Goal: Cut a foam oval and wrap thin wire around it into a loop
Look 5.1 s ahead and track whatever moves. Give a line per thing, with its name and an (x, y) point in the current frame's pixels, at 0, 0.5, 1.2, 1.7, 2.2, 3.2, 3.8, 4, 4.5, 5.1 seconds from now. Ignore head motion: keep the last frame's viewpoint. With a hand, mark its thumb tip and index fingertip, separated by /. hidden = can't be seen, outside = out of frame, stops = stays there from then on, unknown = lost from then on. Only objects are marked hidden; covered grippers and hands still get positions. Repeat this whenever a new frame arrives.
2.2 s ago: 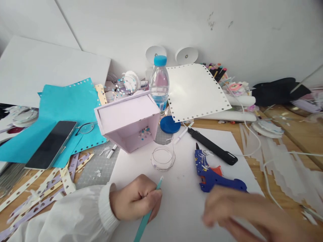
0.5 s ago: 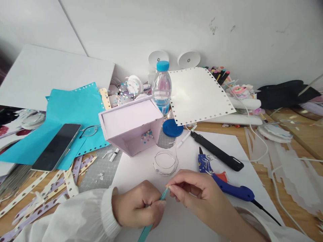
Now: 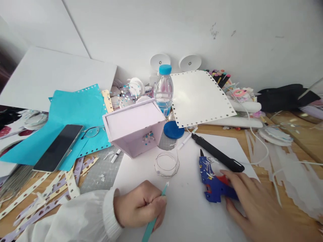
teal tweezers: (154, 216) (153, 212) (153, 205) (155, 207) (155, 209) (155, 209) (155, 212) (159, 220) (176, 230) (221, 206)
blue hot glue gun: (216, 184) (255, 184) (213, 183) (212, 183) (211, 184) (210, 185) (238, 163) (245, 158) (247, 162) (247, 162)
small white bead: (168, 184) (164, 175) (163, 177) (164, 178) (165, 180) (164, 180) (164, 178) (166, 183) (170, 182) (181, 182)
left hand: (167, 198)/(151, 230) (165, 188)/(153, 220) (162, 190)/(148, 221) (164, 192)/(148, 223) (164, 193)/(148, 223) (164, 193)/(148, 225) (164, 193)/(151, 227) (170, 199)/outside (174, 190)/(168, 227) (159, 181)/(168, 165)
right hand: (230, 193)/(221, 176) (227, 178)/(233, 184) (199, 191)/(198, 182) (199, 191)/(197, 183) (198, 190)/(197, 182) (195, 188)/(198, 183) unknown

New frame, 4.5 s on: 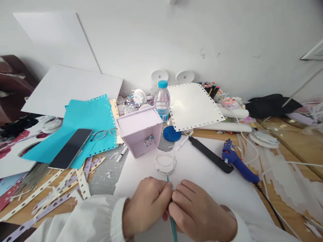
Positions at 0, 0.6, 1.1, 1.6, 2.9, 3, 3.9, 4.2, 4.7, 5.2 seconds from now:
teal tweezers: (172, 212) (207, 189) (192, 183) (186, 186) (181, 197) (181, 195) (174, 147) (165, 146) (164, 145) (195, 159)
white foam oval with wire loop: (166, 163) (166, 163) (164, 167) (163, 166) (163, 168) (163, 167) (166, 178) (166, 179) (166, 179) (165, 168)
small white bead: (168, 174) (176, 173) (167, 173) (165, 174) (165, 175) (165, 174) hidden hidden hidden hidden
left hand: (171, 181)/(166, 211) (159, 176)/(166, 161) (160, 177)/(158, 169) (160, 177)/(160, 165) (160, 176)/(156, 169) (160, 177)/(156, 169) (143, 187)/(162, 184) (141, 187)/(160, 187) (145, 187)/(160, 186) (157, 175)/(166, 166)
right hand: (176, 204)/(169, 211) (199, 182)/(206, 191) (187, 179)/(191, 186) (181, 186)/(182, 187) (181, 193)/(175, 200) (182, 192)/(178, 199) (172, 147)/(173, 147) (161, 145)/(161, 146) (165, 145)/(164, 146) (195, 159)/(196, 158)

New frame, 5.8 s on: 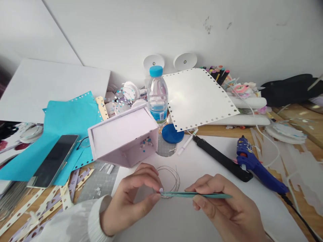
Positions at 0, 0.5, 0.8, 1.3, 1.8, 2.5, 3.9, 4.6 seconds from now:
teal tweezers: (197, 195) (200, 193) (196, 195) (213, 196) (162, 221) outside outside (153, 240)
small lilac bead: (161, 192) (159, 191) (161, 195) (171, 178) hidden hidden hidden hidden
left hand: (161, 196)/(165, 196) (157, 190)/(163, 194) (158, 194)/(164, 196) (153, 190)/(160, 178) (161, 210)/(162, 238) (162, 236)/outside (162, 239)/outside outside
right hand: (195, 196)/(200, 198) (196, 191)/(199, 192) (194, 193)/(198, 196) (205, 197)/(209, 198) unknown

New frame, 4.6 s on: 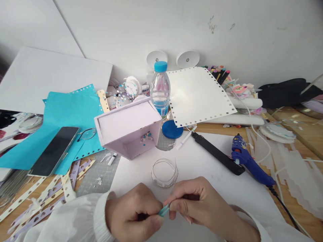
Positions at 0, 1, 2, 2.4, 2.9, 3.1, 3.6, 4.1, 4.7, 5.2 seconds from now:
teal tweezers: (152, 220) (150, 219) (151, 220) (152, 219) (143, 214) (142, 212) (142, 208) (146, 208) stops
blue hot glue gun: (248, 161) (248, 161) (248, 161) (248, 161) (246, 159) (244, 155) (237, 173) (219, 191) (216, 190) (216, 190)
small lilac bead: hidden (167, 203) (168, 201) (169, 200) (162, 182) (160, 180) (159, 176) (162, 182) stops
left hand: (161, 223)/(142, 223) (161, 219)/(141, 220) (159, 222)/(140, 219) (160, 217)/(145, 230) (156, 196)/(145, 221) (155, 194)/(144, 217) (154, 191)/(144, 214) (157, 192)/(146, 219) stops
right hand: (166, 202)/(162, 207) (168, 202)/(169, 207) (168, 209)/(167, 208) (174, 196)/(172, 202) (250, 165)/(251, 158) (252, 161)/(248, 154) (212, 173)/(217, 168) (198, 187)/(205, 180) (199, 186)/(205, 181) (202, 184)/(206, 181)

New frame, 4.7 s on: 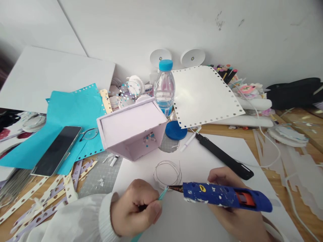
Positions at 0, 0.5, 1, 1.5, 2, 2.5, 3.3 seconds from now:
teal tweezers: (149, 216) (149, 216) (148, 217) (153, 219) (183, 216) (248, 204) (220, 223)
blue hot glue gun: (223, 196) (223, 196) (274, 162) (249, 161) stops
white foam oval with wire loop: (168, 174) (168, 174) (168, 174) (168, 174) (168, 174) (169, 177) (167, 184)
small lilac bead: (167, 188) (167, 187) (164, 183) (162, 172) hidden hidden hidden
left hand: (163, 202)/(147, 224) (162, 200)/(148, 225) (160, 199)/(150, 226) (165, 188)/(170, 212) (181, 195)/(168, 225) (166, 196)/(170, 167) (166, 202)/(165, 173)
right hand: (205, 192)/(212, 186) (208, 189)/(213, 187) (256, 158)/(279, 159) (237, 175)/(246, 169) (191, 220)/(186, 235) (230, 187)/(246, 205) (204, 211)/(233, 241)

